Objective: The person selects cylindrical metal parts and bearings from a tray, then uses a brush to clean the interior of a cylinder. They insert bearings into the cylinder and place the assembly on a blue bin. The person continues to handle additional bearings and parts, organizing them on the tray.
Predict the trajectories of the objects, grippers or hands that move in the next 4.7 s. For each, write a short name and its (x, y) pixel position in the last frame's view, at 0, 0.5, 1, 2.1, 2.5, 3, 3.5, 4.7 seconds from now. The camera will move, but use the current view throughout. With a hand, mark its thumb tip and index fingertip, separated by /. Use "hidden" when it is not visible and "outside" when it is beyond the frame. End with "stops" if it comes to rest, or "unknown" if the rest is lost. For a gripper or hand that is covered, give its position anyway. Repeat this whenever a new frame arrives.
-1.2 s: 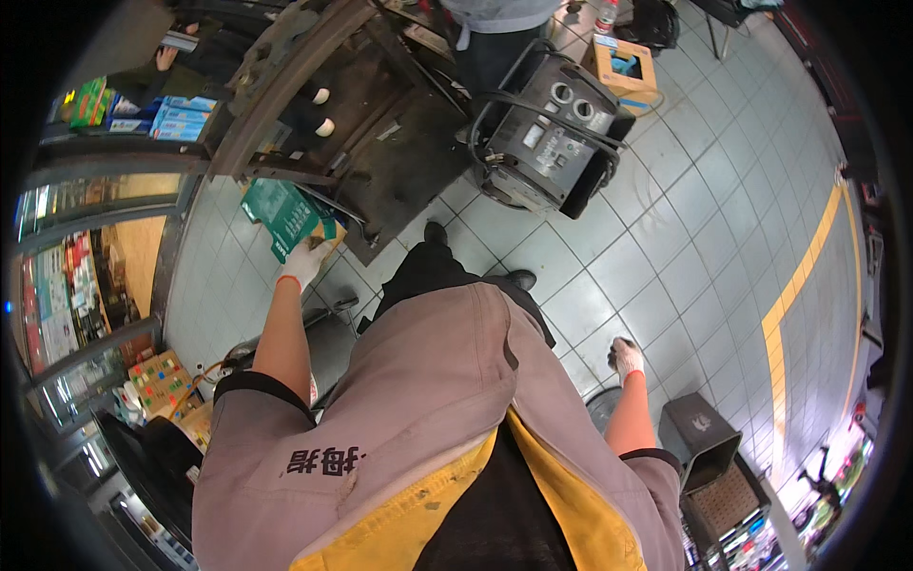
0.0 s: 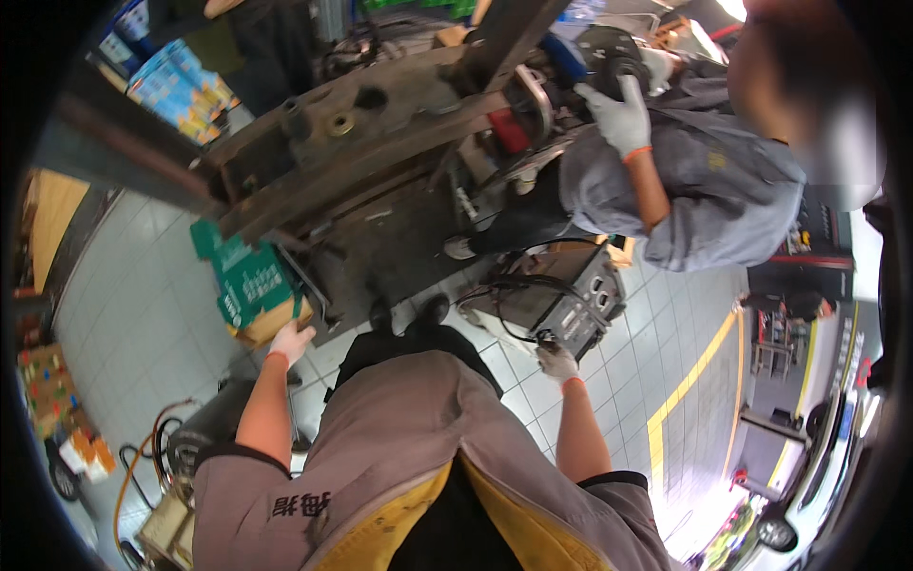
small dark cylindrical metal part: (546, 340) (528, 377) (518, 394) (516, 383) (516, 380) (511, 380) (522, 373) (451, 280)
left hand: (313, 331)/(301, 325) (319, 320)/(311, 314) (333, 301)/(327, 297) (324, 311)/(317, 306) (324, 306)/(317, 301) (323, 305)/(319, 302) (580, 86)/(596, 102) (298, 353)/(297, 353)
right hand: (536, 352)/(537, 347) (522, 374)/(525, 373) (514, 383)/(514, 382) (508, 382)/(509, 380) (505, 378)/(508, 378) (505, 375)/(508, 375) (512, 372)/(514, 371) (445, 290)/(448, 263)

